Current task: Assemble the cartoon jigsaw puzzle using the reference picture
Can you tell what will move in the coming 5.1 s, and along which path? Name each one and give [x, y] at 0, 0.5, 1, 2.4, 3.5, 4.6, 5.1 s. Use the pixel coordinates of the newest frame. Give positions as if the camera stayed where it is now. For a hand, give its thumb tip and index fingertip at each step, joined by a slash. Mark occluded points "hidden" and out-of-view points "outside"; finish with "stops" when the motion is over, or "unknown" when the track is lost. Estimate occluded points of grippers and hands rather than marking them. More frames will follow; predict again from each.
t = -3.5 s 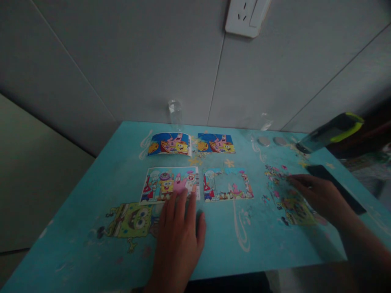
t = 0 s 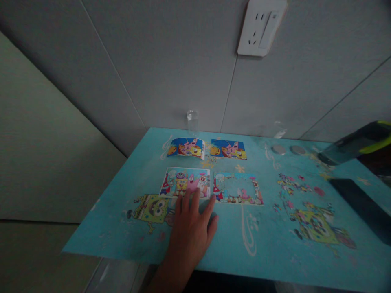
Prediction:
small jigsaw piece: hidden hidden hidden hidden [326, 208] [223, 181] [225, 183]

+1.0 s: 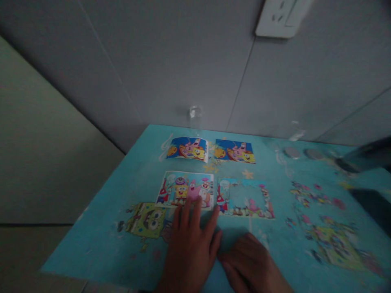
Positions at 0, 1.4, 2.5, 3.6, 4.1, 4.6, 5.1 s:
small jigsaw piece: hidden hidden [346, 225] [228, 189] [230, 192] [234, 189] [231, 187]
right hand: [227, 262]/[221, 270] [216, 266]/[225, 270] [351, 225]/[349, 224] [230, 192]/[226, 193] [234, 190]/[229, 189] [235, 190]/[235, 189] [232, 189]/[231, 192]

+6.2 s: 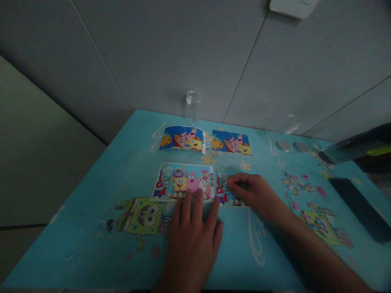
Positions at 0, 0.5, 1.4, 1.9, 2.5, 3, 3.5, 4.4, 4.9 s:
left hand: [221, 220]/[218, 199] [221, 220]/[218, 199] [221, 220]/[218, 199] [220, 219]/[219, 199] [217, 219]/[218, 199] [218, 219]/[219, 200] [208, 218]/[216, 200] [209, 220]/[210, 201] [208, 220]/[209, 200]
right hand: [228, 185]/[226, 187] [227, 185]/[225, 186] [228, 184]/[225, 184] [268, 222]/[260, 213] [263, 228]/[254, 222] stops

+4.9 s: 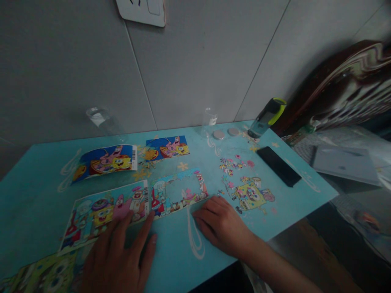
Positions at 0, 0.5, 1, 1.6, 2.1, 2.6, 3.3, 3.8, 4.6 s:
right hand: [198, 221]/[194, 219] [259, 186]/[258, 182] [256, 181]/[256, 181] [230, 158]/[228, 156] [234, 159]/[234, 161] [233, 156]/[232, 157] [226, 167]/[225, 166] [238, 155]/[237, 156] [235, 159]/[233, 159]

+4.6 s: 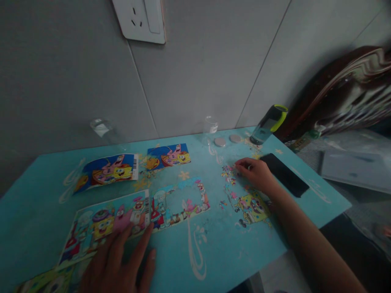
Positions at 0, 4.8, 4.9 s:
right hand: [238, 167]/[236, 167] [237, 181]/[229, 183] [237, 181]/[230, 183]

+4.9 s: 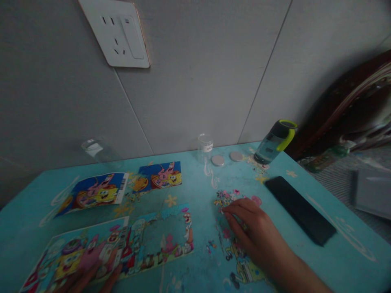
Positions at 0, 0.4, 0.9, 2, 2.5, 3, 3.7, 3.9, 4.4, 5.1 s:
right hand: [230, 217]/[221, 217] [229, 214]/[221, 215] [233, 208]/[229, 204] [106, 148]/[112, 151] [113, 147]/[116, 148] [111, 147]/[109, 146] [270, 277]/[258, 257] [260, 271]/[249, 254] [262, 256]/[258, 246] [266, 256]/[264, 250]

